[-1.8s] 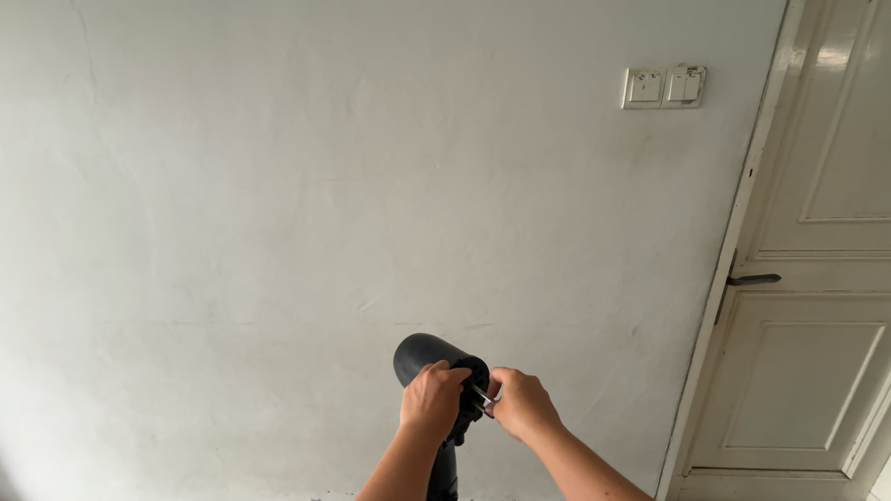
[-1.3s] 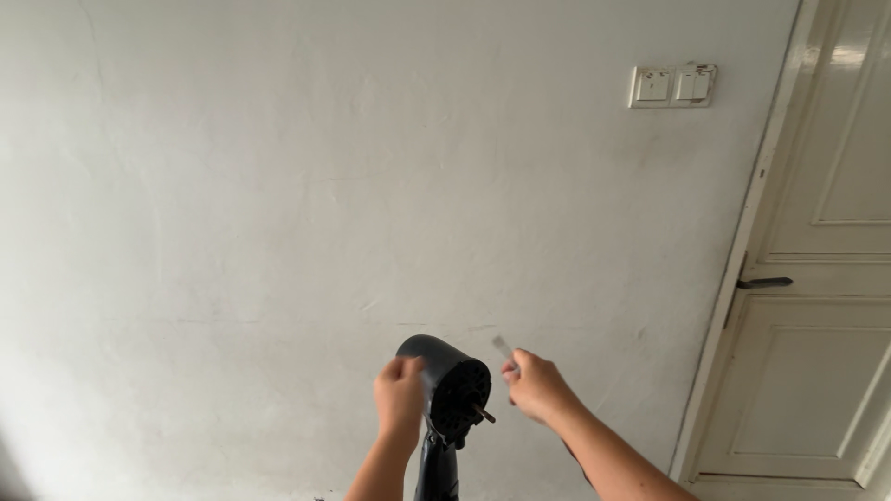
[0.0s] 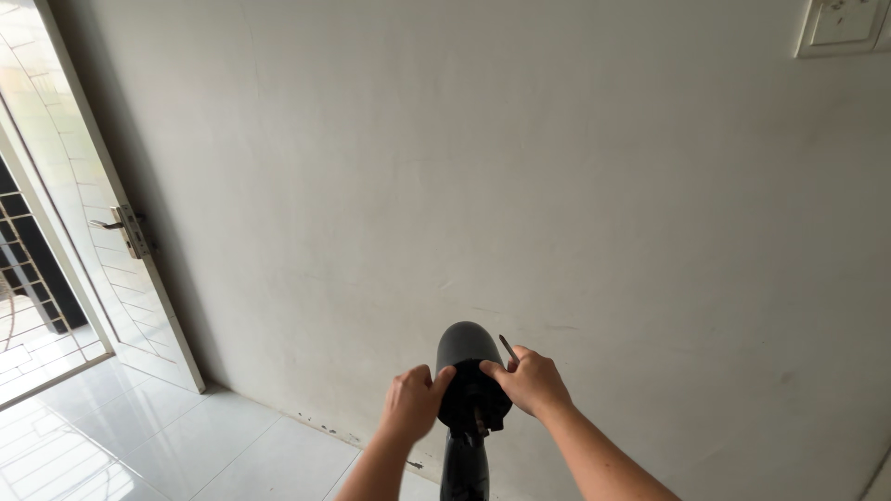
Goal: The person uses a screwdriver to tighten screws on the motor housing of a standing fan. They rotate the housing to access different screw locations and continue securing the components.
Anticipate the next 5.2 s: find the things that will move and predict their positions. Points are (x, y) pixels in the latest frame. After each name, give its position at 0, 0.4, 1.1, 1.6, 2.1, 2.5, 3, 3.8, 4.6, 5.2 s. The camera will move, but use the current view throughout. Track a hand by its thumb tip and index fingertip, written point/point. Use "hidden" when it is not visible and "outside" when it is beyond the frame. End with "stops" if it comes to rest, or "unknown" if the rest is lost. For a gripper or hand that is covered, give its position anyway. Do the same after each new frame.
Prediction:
orange-handled screwdriver: (529, 383) (518, 383) (540, 385) (538, 382) (552, 441) (529, 455) (501, 449) (504, 436) (513, 439) (512, 441)
black standing fan motor housing: (471, 376) (465, 377) (473, 351) (473, 345) (468, 343) (468, 343) (476, 345) (487, 343) stops
left hand: (451, 367)/(431, 397) (439, 364)/(426, 393) (441, 331)/(438, 358) (437, 321)/(435, 351) (446, 389)/(447, 409) (526, 454)/(522, 478) (453, 318)/(445, 318) (485, 323)/(479, 323) (483, 331)/(474, 329) (480, 329)/(470, 326)
right hand: (482, 366)/(509, 378) (471, 366)/(498, 379) (481, 328)/(508, 345) (480, 319)/(507, 339) (549, 384)/(528, 413) (523, 438)/(507, 448) (491, 431)/(484, 418) (498, 416)/(490, 408) (500, 421)/(489, 423) (500, 424)/(503, 433)

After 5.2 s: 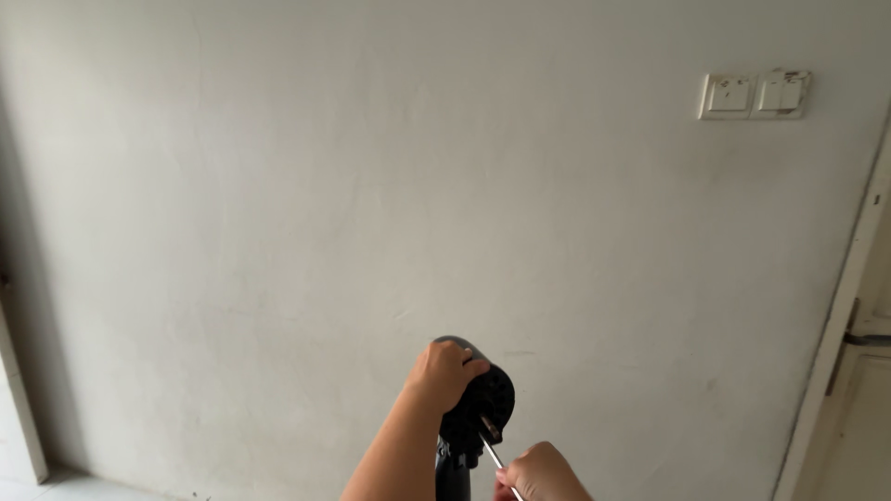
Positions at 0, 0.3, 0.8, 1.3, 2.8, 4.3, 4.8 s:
orange-handled screwdriver: (517, 493) (509, 486) outside outside outside outside (515, 499)
right hand: (501, 474)/(504, 485) (493, 480)/(504, 483) (490, 471)/(485, 477) (498, 463)/(485, 470) (496, 472)/(475, 470) (487, 473)/(473, 481) (490, 483)/(506, 490)

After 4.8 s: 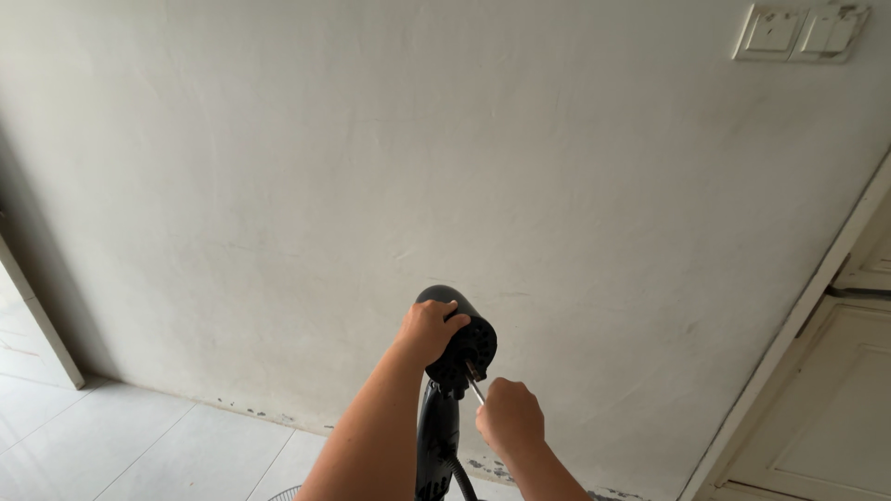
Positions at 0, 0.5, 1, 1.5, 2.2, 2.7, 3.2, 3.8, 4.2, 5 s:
right hand: (480, 410)/(494, 416) (480, 403)/(479, 412) (475, 405)/(489, 414) (474, 398)/(486, 402) (470, 396)/(484, 404) (476, 394)/(475, 404) (476, 389)/(473, 400) (472, 398)/(486, 403) (489, 390)/(466, 383) (484, 387)/(463, 389)

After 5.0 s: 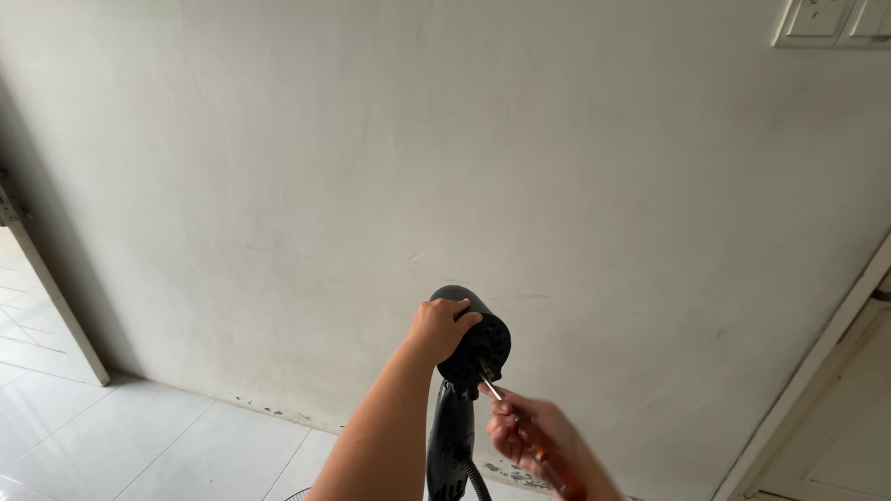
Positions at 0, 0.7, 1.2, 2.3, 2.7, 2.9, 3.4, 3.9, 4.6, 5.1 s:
orange-handled screwdriver: (526, 429) (527, 441) (510, 445) (513, 429) (515, 425) (514, 423) (515, 436) (519, 437) stops
right hand: (503, 394)/(482, 395) (501, 402)/(488, 388) (493, 420)/(490, 391) (501, 422)/(499, 390) (500, 421)/(496, 392) (505, 420)/(499, 395) (508, 409)/(482, 399) (507, 416)/(496, 425) (496, 404)/(497, 423) (490, 405)/(514, 411)

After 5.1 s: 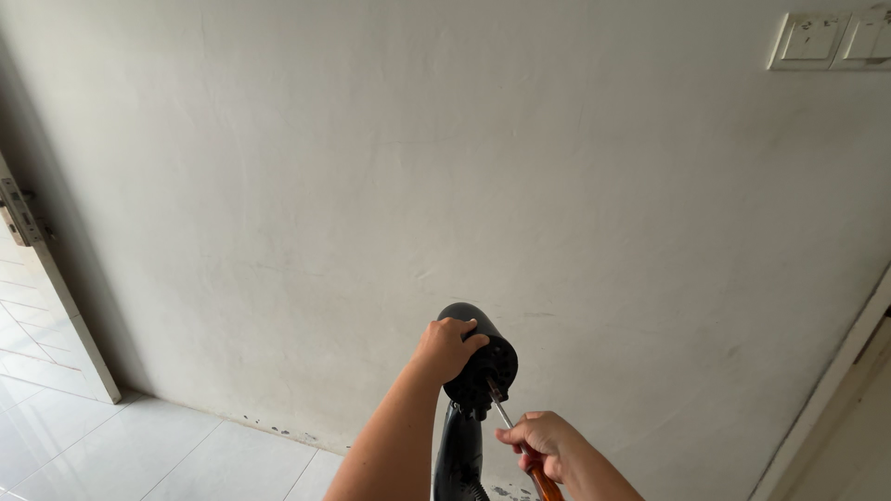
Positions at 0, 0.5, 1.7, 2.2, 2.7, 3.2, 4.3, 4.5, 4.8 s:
orange-handled screwdriver: (528, 455) (515, 461) (536, 489) (512, 472) (472, 481) (470, 489) (529, 458) (534, 453) (548, 455)
left hand: (483, 337)/(470, 321) (484, 337)/(468, 319) (412, 361)/(425, 358) (410, 432)/(405, 411) (375, 463)/(380, 442) (338, 447)/(347, 437) (425, 413)/(451, 382) (431, 406)/(455, 376) (439, 399)/(459, 371)
right hand: (494, 427)/(518, 433) (492, 433)/(491, 450) (506, 430)/(497, 443) (488, 417)/(476, 431) (449, 423)/(438, 432) (434, 418)/(423, 433) (510, 393)/(490, 401) (516, 389)/(496, 398) (519, 393)/(499, 404)

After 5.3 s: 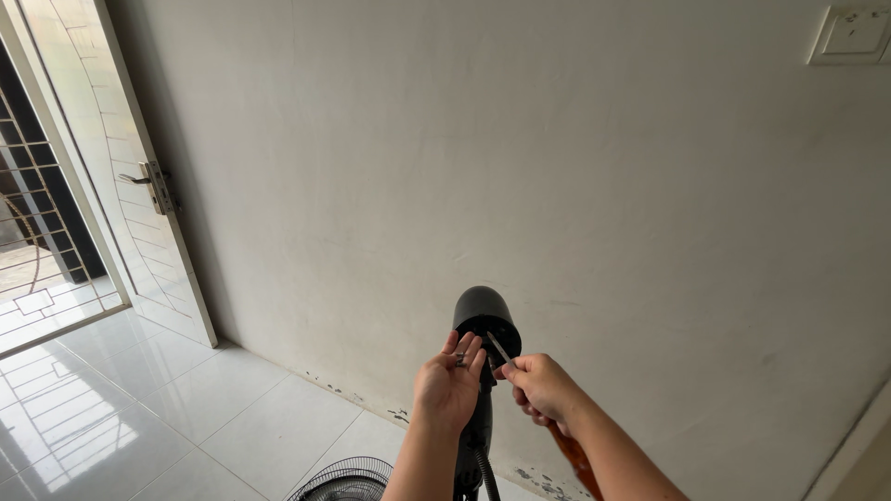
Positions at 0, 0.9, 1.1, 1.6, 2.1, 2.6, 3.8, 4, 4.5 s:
orange-handled screwdriver: (550, 424) (556, 411) (559, 414) (566, 417) (561, 438) (560, 431) (587, 413) (586, 417) (562, 378)
small metal screws: (461, 360) (467, 365) (468, 366) (476, 365) (498, 369) (516, 362) hidden hidden hidden
left hand: (453, 356)/(460, 332) (454, 364)/(467, 349) (455, 363)/(470, 348) (464, 355)/(478, 341) (486, 356)/(503, 349) (506, 344)/(523, 349) (473, 325)/(490, 322) (461, 340)/(478, 333) (459, 346)/(453, 362)
right hand: (504, 366)/(497, 384) (503, 390)/(508, 393) (503, 391)/(509, 397) (509, 387)/(513, 392) (525, 390)/(519, 416) (539, 377)/(529, 401) (547, 377)/(537, 373) (540, 383)/(538, 383) (530, 341)/(540, 337)

